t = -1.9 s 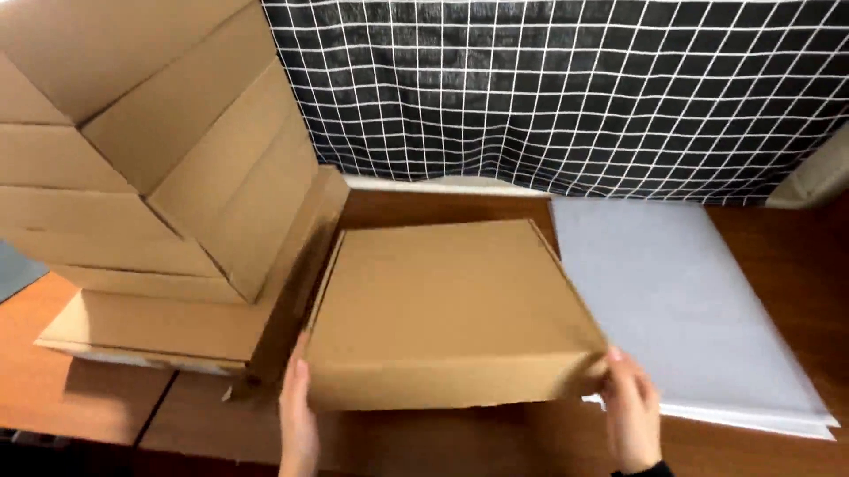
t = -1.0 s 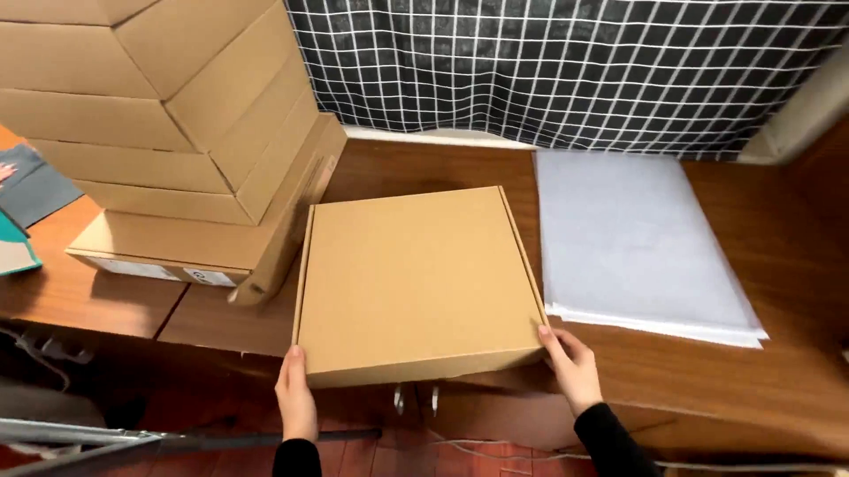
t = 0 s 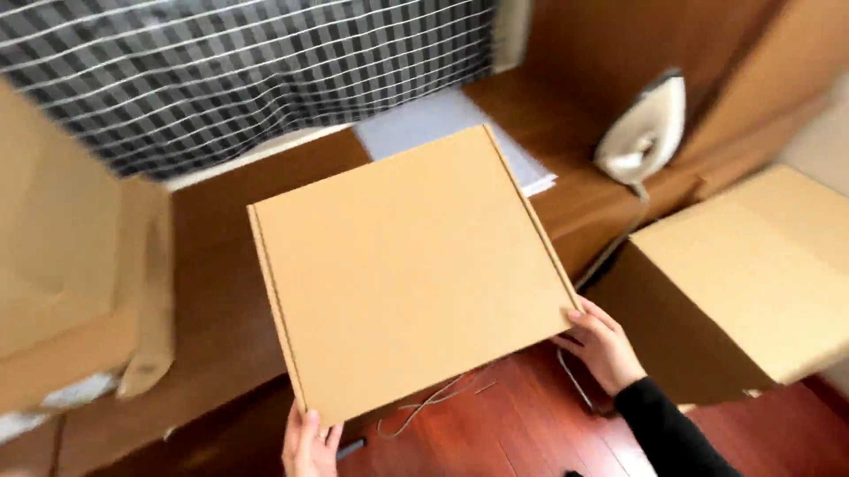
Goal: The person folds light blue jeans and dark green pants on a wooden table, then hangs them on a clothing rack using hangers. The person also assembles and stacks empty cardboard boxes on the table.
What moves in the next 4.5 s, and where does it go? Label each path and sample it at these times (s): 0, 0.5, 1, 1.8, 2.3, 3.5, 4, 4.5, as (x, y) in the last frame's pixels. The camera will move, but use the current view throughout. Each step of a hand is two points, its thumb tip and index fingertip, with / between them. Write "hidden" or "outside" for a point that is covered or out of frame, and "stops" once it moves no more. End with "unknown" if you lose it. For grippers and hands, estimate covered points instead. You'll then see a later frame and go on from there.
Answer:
flat brown cardboard box: (411, 265) (711, 294) outside outside outside (803, 229) (807, 213) (807, 213)
left hand: (315, 412)/(307, 389) (571, 331)/(558, 308) (788, 359)/(767, 342) (823, 229)/(779, 236) outside/(799, 257) (826, 264)/(761, 277) (787, 265)/(745, 260) (712, 379)/(673, 365)
right hand: (572, 316)/(560, 295) outside outside outside outside outside outside (799, 275)/(822, 283)

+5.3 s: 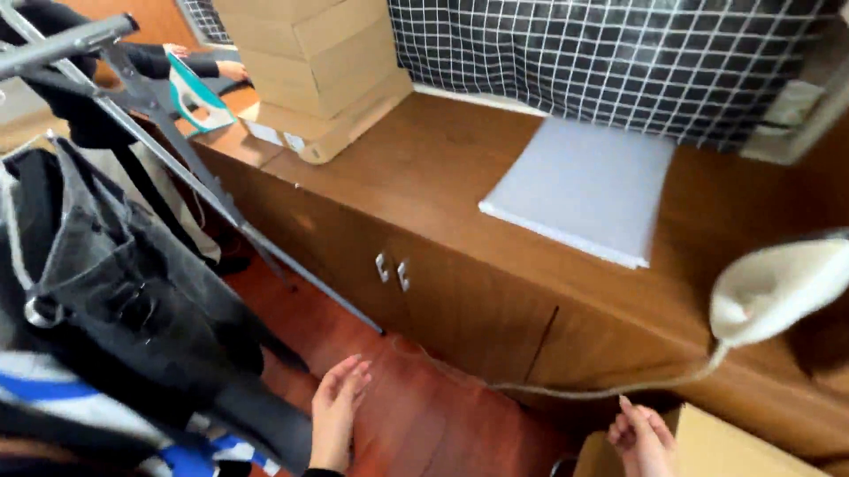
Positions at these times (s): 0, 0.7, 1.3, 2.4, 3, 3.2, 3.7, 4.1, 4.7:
brown cardboard box with hinged lid: (743, 457) (743, 457) (743, 457) (743, 457) outside outside outside outside (562, 292)
left hand: (355, 372)/(358, 360) (419, 248)/(421, 245) (512, 188)/(518, 189) (636, 417)/(637, 400) (680, 424)/(655, 400) (693, 413)/(664, 408) (669, 417)/(649, 419) (626, 370)/(626, 376) (467, 232)/(478, 239)
right hand: (621, 399)/(631, 416) (644, 322)/(650, 335) (663, 360)/(658, 373) outside outside outside outside outside outside

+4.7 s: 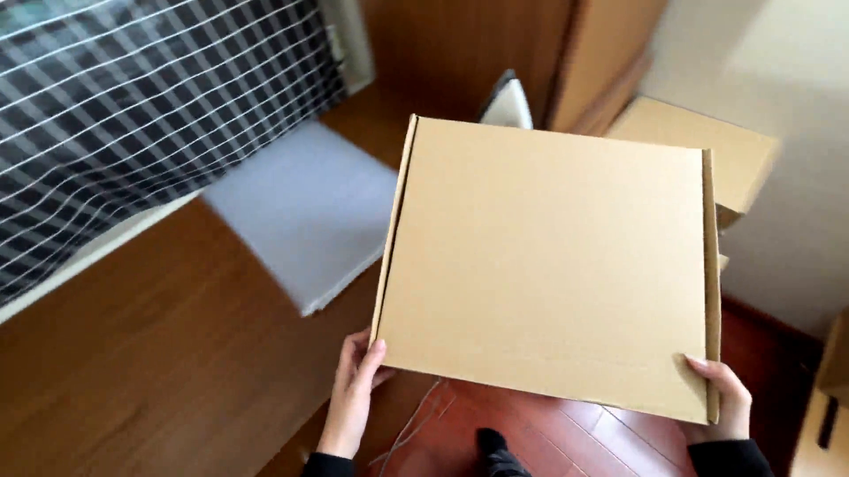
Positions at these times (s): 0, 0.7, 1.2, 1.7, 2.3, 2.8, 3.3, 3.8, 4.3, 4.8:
brown cardboard box with hinged lid: (550, 262) (271, 301) (180, 350) (129, 340) (89, 353) (56, 312) (99, 299) (88, 294) stops
folded dark green pants: hidden hidden hidden hidden hidden (165, 353) (165, 353) (168, 349) outside (240, 196)
clear plastic garment bag: hidden hidden hidden hidden hidden (163, 360) (163, 360) (168, 355) outside (231, 211)
left hand: (379, 346)/(382, 336) outside outside outside outside outside outside (104, 382)/(64, 421) outside (81, 91)/(86, 103)
right hand: (692, 360)/(665, 338) (422, 279)/(412, 287) (292, 277)/(288, 287) (242, 279)/(249, 284) (261, 273)/(256, 287) (280, 289)/(288, 285) (269, 291)/(282, 288) (262, 290)/(276, 285) (250, 290)/(253, 276) (319, 184)/(294, 226)

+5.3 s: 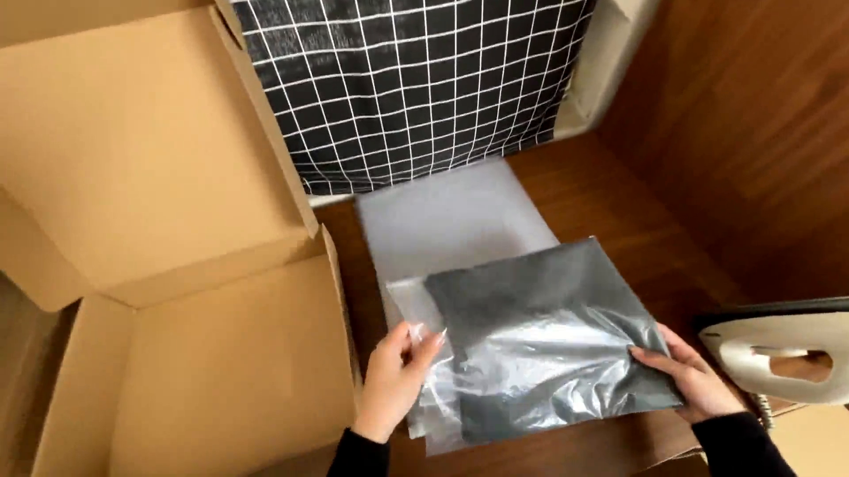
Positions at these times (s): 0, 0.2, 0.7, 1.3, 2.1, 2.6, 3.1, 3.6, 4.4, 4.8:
folded dark green pants: (547, 338) (535, 349) (530, 342) (572, 282) (470, 217) stops
clear plastic garment bag: (528, 344) (519, 356) (516, 348) (528, 315) (487, 283) (486, 278) (476, 280) (477, 280) (480, 278) (487, 278)
left hand: (439, 338)/(409, 361) (433, 355)/(416, 353) (538, 403)/(545, 381) (505, 292)/(525, 285) (482, 290)/(470, 255) (435, 433)/(429, 401) (431, 425)/(421, 405) (428, 420)/(423, 413) (428, 419)/(424, 417) (479, 374)/(480, 375)
right hand: (632, 351)/(624, 328) (612, 349)/(606, 329) (624, 319)/(601, 333) (611, 347)/(602, 351) (616, 360)/(609, 360) (628, 351)/(626, 344) (457, 414)/(454, 396) (468, 405)/(464, 405) (616, 353)/(614, 346) (564, 384)/(556, 376)

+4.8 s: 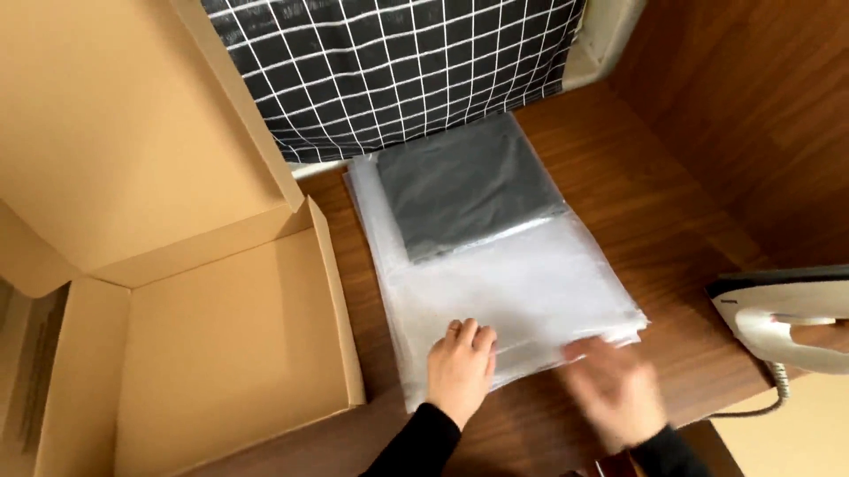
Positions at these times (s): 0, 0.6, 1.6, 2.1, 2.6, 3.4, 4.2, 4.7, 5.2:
folded dark green pants: (467, 186) (461, 192) (509, 314) (657, 467) (706, 410) (509, 268) (482, 284) stops
clear plastic garment bag: (488, 252) (480, 246) (468, 259) (466, 258) (485, 266) stops
left hand: (483, 349)/(484, 350) (495, 363)/(491, 337) (452, 204)/(411, 161) (449, 208)/(427, 168) (560, 326)/(595, 330) (442, 288)/(409, 254) (434, 200)/(424, 176) (389, 213)/(372, 194) (440, 359)/(401, 329)
right hand: (571, 360)/(562, 351) (483, 234)/(485, 245) (536, 372)/(535, 364) outside (818, 389)/(744, 377) (583, 246)/(572, 221) (449, 193)/(433, 175) (517, 175)/(507, 155) (601, 307)/(587, 278)

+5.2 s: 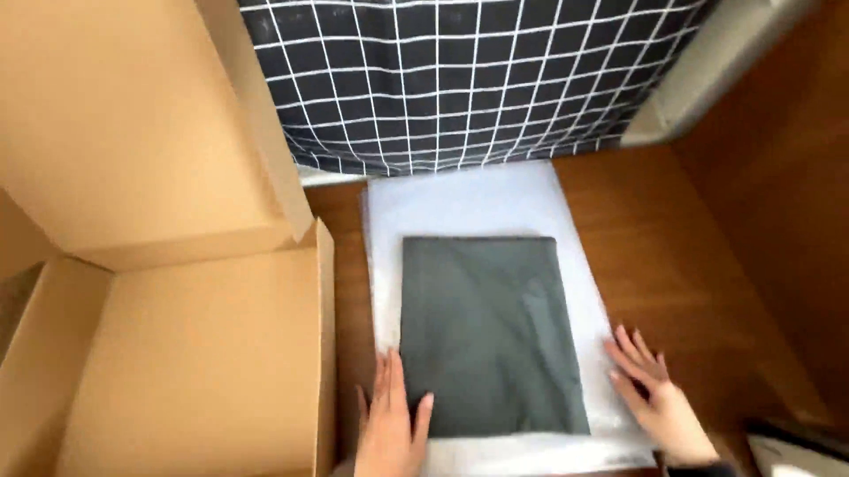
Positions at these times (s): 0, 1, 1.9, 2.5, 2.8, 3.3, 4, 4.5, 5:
folded dark green pants: (488, 331) (488, 331) (488, 365) outside outside outside outside hidden hidden
left hand: (428, 397)/(393, 354) outside/(457, 448) (444, 411)/(429, 367) outside outside outside unknown
right hand: (615, 378)/(605, 343) (641, 457)/(629, 433) (518, 383)/(516, 350) outside outside outside unknown

